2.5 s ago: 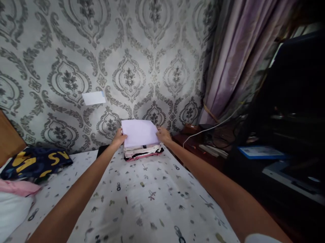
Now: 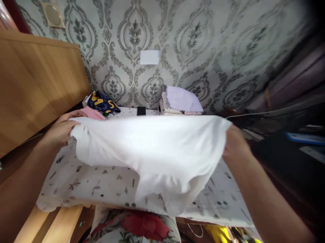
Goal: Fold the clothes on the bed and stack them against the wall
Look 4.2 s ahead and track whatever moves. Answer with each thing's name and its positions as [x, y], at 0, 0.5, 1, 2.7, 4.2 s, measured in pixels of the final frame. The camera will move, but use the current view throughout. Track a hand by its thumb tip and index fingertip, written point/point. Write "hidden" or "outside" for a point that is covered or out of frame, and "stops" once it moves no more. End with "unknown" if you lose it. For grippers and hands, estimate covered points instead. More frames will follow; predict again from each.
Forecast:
white T-shirt with small logo: [155, 152] [155, 148] [156, 139] [160, 129] [174, 125]
left hand: [81, 127]/[82, 123] [105, 131]/[101, 132] unknown
right hand: [205, 126]/[200, 125] [175, 154]/[174, 148] [165, 151]/[165, 157] [176, 148]/[178, 149] [191, 152]/[187, 148]

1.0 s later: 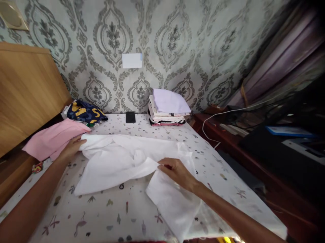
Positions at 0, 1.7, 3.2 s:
white T-shirt with small logo: [141, 167] [139, 163] [147, 146]
right hand: [158, 163]/[158, 169] [169, 159]/[171, 159] [185, 160]/[180, 155]

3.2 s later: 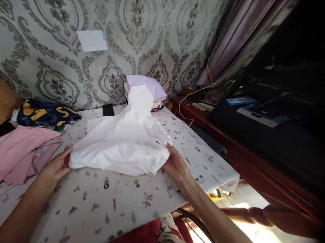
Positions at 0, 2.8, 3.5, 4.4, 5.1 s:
white T-shirt with small logo: [124, 138] [125, 152] [125, 156] [121, 159] [119, 166]
left hand: [78, 147]/[78, 145] [59, 176]/[57, 167] [63, 200]/[65, 199] unknown

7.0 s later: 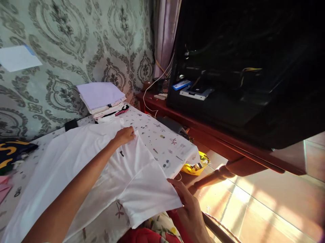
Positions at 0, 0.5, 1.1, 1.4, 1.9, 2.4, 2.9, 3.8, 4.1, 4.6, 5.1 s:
white T-shirt with small logo: [89, 177] [99, 169] [97, 168] [101, 171] [102, 168] [106, 164] [107, 164] [99, 169] [103, 168] [92, 168] [93, 171]
left hand: [133, 135]/[134, 134] [141, 128]/[142, 129] [135, 155]/[137, 146] [106, 163]/[108, 154] [116, 119]/[121, 117] [117, 111]/[118, 112] [122, 115]/[124, 116] [45, 152]/[49, 149] [51, 144]/[50, 143] [57, 132]/[58, 136] [70, 144]/[69, 139]
right hand: [175, 204]/[166, 181] [175, 205]/[168, 192] [144, 151]/[138, 148] [133, 146]/[130, 140] [129, 142]/[125, 143] [131, 142]/[127, 141] [131, 142]/[127, 139] [128, 142]/[126, 140] [111, 140]/[111, 137] [69, 144]/[71, 143] [68, 148]/[68, 142]

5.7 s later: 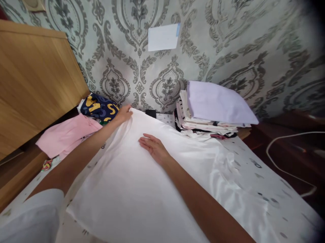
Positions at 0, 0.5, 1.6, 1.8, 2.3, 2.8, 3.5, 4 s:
white T-shirt with small logo: [160, 182] [160, 181] [163, 186] [163, 187] [156, 199] [164, 195] [160, 187] [161, 185]
left hand: [132, 114]/[133, 113] [127, 115]/[126, 116] [111, 146]/[110, 143] [103, 160]/[103, 155] [66, 220]/[91, 193] [84, 188]/[89, 178] [101, 162]/[104, 151] [141, 127]/[143, 124]
right hand: [143, 139]/[144, 135] [143, 138]/[143, 135] [99, 230]/[100, 215] [87, 231]/[86, 228] [85, 234]/outside outside/[67, 242] [104, 231]/[96, 224] [207, 141]/[207, 134]

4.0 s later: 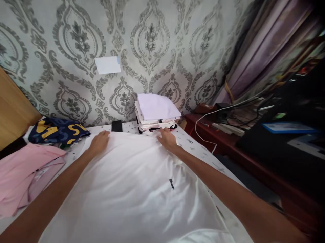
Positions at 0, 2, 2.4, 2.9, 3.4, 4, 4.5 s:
white T-shirt with small logo: [135, 186] [125, 197] [134, 198] [135, 199] [132, 202] [130, 208] [132, 204]
right hand: [159, 135]/[159, 130] [182, 161]/[182, 164] [174, 150]/[173, 150] [168, 153]/[168, 152] [157, 179]/[154, 183] [175, 186]/[178, 173] [186, 179]/[183, 180]

